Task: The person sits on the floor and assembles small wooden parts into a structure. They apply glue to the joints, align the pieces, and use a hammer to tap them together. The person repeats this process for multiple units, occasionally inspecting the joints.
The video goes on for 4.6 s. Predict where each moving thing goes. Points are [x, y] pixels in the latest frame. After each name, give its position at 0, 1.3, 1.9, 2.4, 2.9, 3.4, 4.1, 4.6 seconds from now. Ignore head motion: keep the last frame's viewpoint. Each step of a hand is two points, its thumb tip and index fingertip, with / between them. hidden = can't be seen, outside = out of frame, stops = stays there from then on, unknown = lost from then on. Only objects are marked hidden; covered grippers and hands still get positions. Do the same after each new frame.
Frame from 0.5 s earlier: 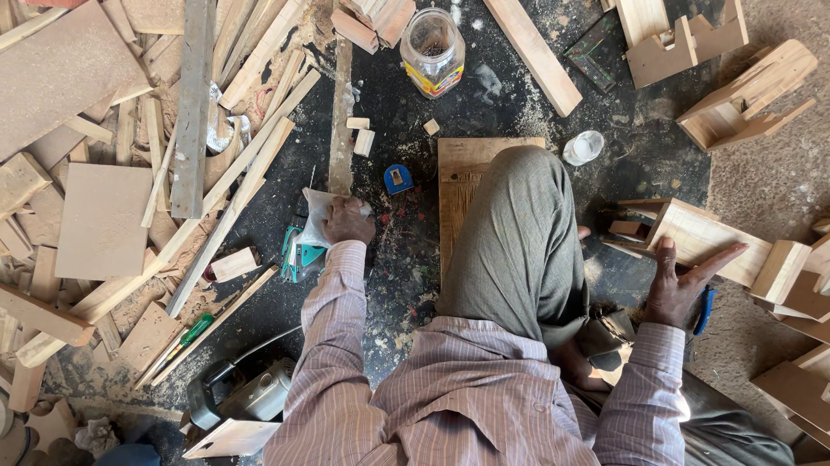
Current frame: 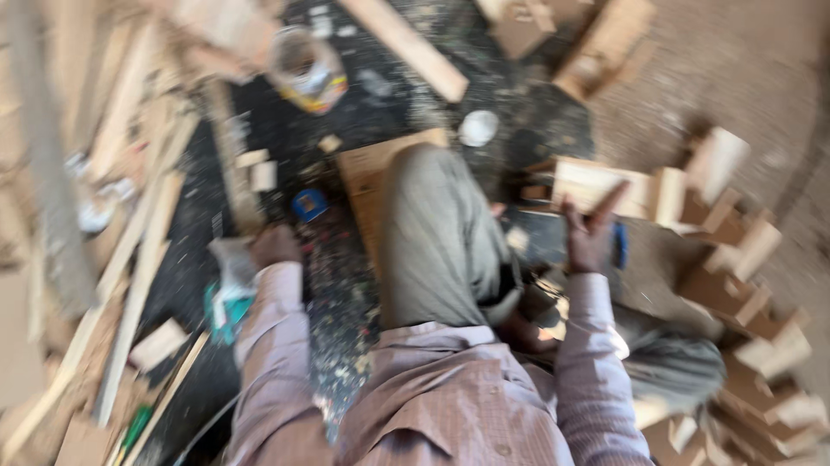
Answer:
hammer with wooden handle: hidden [604, 259] [604, 259] [604, 259] [604, 259] [604, 259] [606, 253] [663, 276]
left hand: [294, 233]/[290, 235] [549, 189]/[556, 180] [580, 184]/[594, 176] [582, 184]/[596, 175] [581, 186]/[592, 176] [581, 191]/[595, 176] [578, 191]/[588, 175] [583, 187]/[593, 168]
right hand: [562, 196]/[629, 174] [564, 197]/[644, 180] [568, 199]/[648, 175] [571, 201]/[644, 177] [570, 205]/[641, 180] [572, 209]/[646, 181] [595, 253]/[636, 242] [642, 284]/[661, 286]

